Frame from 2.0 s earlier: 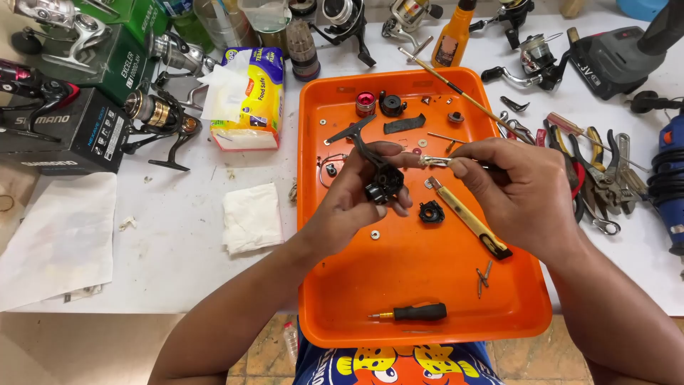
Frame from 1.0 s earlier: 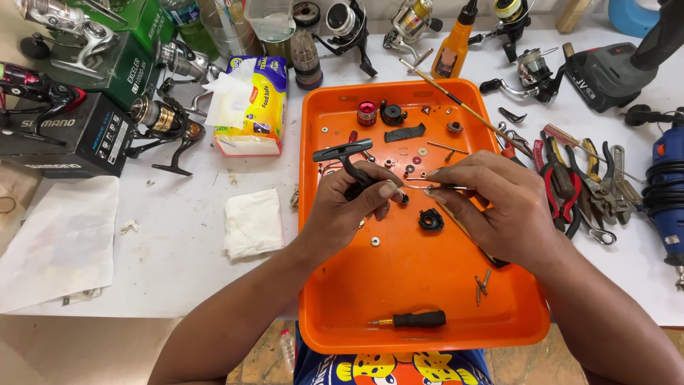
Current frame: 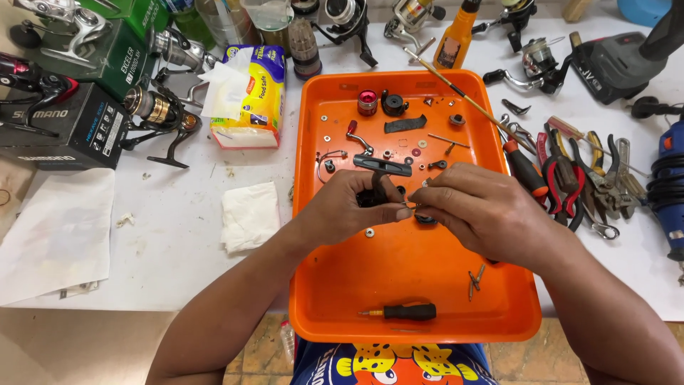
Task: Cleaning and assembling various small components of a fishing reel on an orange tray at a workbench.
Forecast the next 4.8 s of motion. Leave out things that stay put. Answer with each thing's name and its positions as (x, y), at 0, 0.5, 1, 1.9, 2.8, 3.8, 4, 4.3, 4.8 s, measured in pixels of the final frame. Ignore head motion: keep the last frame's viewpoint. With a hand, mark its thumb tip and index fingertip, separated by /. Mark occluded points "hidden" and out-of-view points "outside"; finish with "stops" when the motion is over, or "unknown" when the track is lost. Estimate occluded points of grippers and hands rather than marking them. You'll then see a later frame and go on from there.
metal tweezers: (415, 204) (423, 194) (429, 184) (406, 200) (427, 194) (410, 208) (405, 211) (402, 211) (418, 206)
left hand: (408, 215)/(400, 213) (403, 197)/(405, 200) (373, 183)/(402, 168) (377, 224)/(417, 168) (363, 170)/(403, 155) (378, 170)/(397, 174) (380, 175)/(401, 176) (380, 174)/(402, 179) (377, 173)/(410, 166)
right hand: (422, 212)/(417, 197) (432, 197)/(426, 185) (434, 185)/(434, 177) (414, 210)/(416, 196) (427, 201)/(431, 187) (418, 215)/(424, 205) (412, 217)/(414, 206) (411, 219)/(413, 208) (424, 209)/(428, 202)

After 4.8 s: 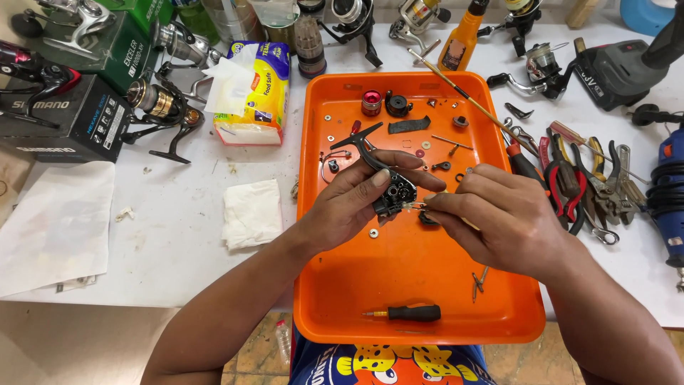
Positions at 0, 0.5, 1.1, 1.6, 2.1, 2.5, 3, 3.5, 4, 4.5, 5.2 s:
black fishing reel body: (393, 190) (390, 189) (393, 193) (395, 200) (398, 206) (397, 200) (405, 200) (406, 198) (407, 198) (386, 191) (400, 186)
metal tweezers: (424, 206) (432, 197) (436, 197) (447, 191) (436, 199) (452, 193) (437, 191) (434, 194) (428, 199) (451, 196) (442, 202)
left hand: (385, 173)/(417, 166) (382, 170)/(416, 157) (387, 176)/(422, 157) (393, 183)/(426, 159) (399, 188)/(433, 164) (393, 177)/(429, 163) (396, 188)/(427, 162) (399, 195)/(430, 160) (401, 195)/(432, 165) (409, 199)/(428, 170) (408, 202)/(393, 213)
right hand: (431, 210)/(434, 203) (440, 204)/(444, 191) (445, 202)/(446, 189) (447, 197)/(450, 183) (443, 203)/(447, 196) (450, 197)/(453, 185) (434, 194)/(436, 180) (434, 197)/(441, 190) (432, 202)/(435, 194) (449, 197)/(452, 187) (446, 206)/(448, 196)

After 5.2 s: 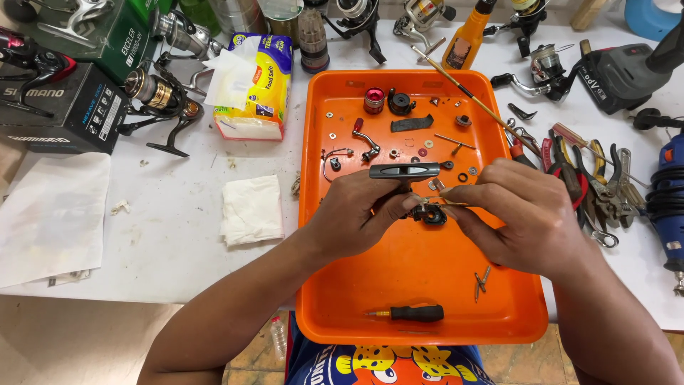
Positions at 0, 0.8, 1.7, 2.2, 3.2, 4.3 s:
black fishing reel body: (404, 184) (414, 191) (361, 174) (358, 171) (357, 168) (274, 118)
metal tweezers: (447, 201) (432, 216) (418, 226) (405, 251) (401, 250) hidden
white tissue sheet: (252, 210) (252, 210) (252, 210) (252, 210) (252, 210) (265, 232)
left hand: (413, 201)/(396, 211) (417, 203)/(410, 205) (355, 138)/(393, 145) (357, 136)/(398, 145) (360, 135)/(400, 145) (249, 86)/(293, 86)
right hand: (450, 206)/(452, 195) (433, 217)/(440, 212) (428, 230)/(429, 223) (412, 254)/(415, 246) (404, 254)/(405, 243) (250, 210)/(269, 206)

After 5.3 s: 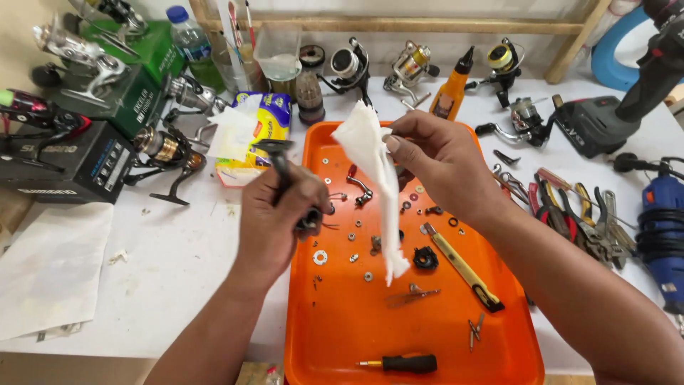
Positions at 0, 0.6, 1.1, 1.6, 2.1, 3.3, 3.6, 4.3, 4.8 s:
black fishing reel body: (297, 201) (315, 199) (296, 181) (157, 77) (240, 118) (353, 218) (353, 208) (319, 168) (323, 184)
white tissue sheet: (374, 176) (378, 176) (408, 121) (451, 118) (487, 116) (438, 172) (426, 175) (395, 214) (417, 206)
white tissue sheet: hidden hidden hidden (203, 27) (267, 88) (255, 134) stops
left hand: (317, 181)/(313, 199) (344, 187)/(338, 193) (312, 159)/(309, 166) (168, 45)/(165, 55) (254, 122)/(251, 119) (374, 219)/(384, 199) (398, 203)/(386, 199) (354, 180)/(350, 169) (348, 189)/(352, 168)
right hand: (389, 141)/(387, 144) (438, 131)/(435, 136) (517, 20)/(507, 21) unknown

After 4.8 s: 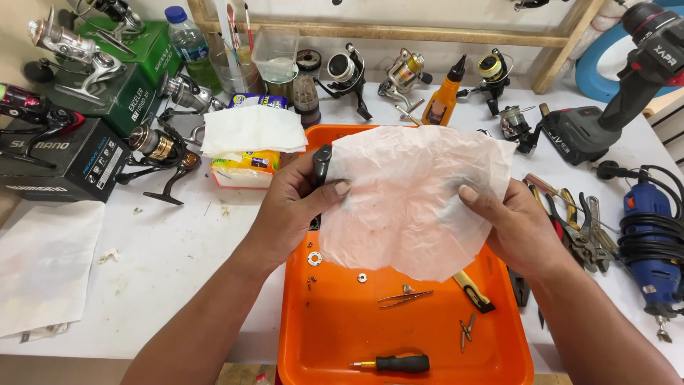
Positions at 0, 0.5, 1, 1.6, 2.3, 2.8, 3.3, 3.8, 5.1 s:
black fishing reel body: (320, 182) (342, 195) (328, 235) (357, 216) (346, 198) (361, 224) (355, 217) (353, 206) (347, 215)
white tissue sheet: (413, 200) (380, 259) (396, 283) (448, 263) (400, 210) (435, 236) (420, 256) (415, 229) (423, 224)
left hand: (344, 187)/(348, 166) (355, 224)/(378, 198) (340, 279)/(377, 244) (390, 251)/(387, 225) (371, 208)/(368, 205) (384, 241)/(384, 229) (362, 235)/(380, 233) (386, 227)/(379, 195) (369, 216)/(380, 209)
right hand: (459, 188)/(449, 186) (452, 270)/(416, 231) (477, 227)/(455, 225) (486, 222)/(475, 240) (424, 228)/(406, 214) (462, 240)/(443, 233) (471, 212)/(415, 198) (437, 225)/(430, 204) (436, 229)/(435, 220)

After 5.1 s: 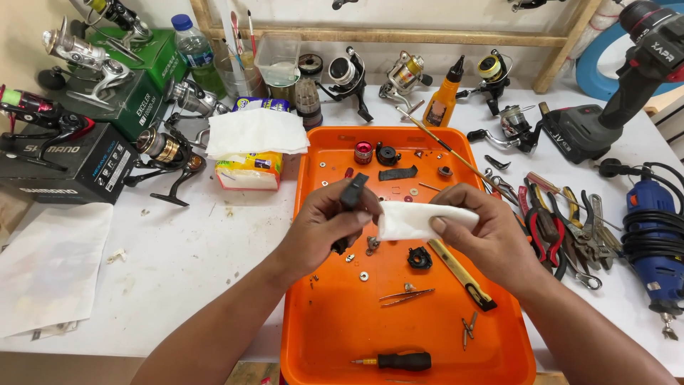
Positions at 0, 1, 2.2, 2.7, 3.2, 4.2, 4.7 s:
black fishing reel body: (347, 212) (381, 255) (391, 246) (397, 244) (398, 232) (388, 246) (387, 245)
white tissue sheet: (423, 221) (401, 238) (411, 236) (399, 221) (412, 204) (409, 230) (405, 225)
left hand: (369, 213)/(380, 206) (402, 281)/(418, 242) (399, 271)/(386, 174) (424, 279)/(393, 175) (419, 261)/(397, 183) (404, 260)/(399, 191) (407, 266)/(404, 194)
right hand: (436, 226)/(435, 218) (405, 251)/(412, 248) (398, 248)/(393, 237) (408, 240)/(416, 238) (428, 232)/(423, 209) (410, 245)/(396, 226) (422, 241)/(401, 230)

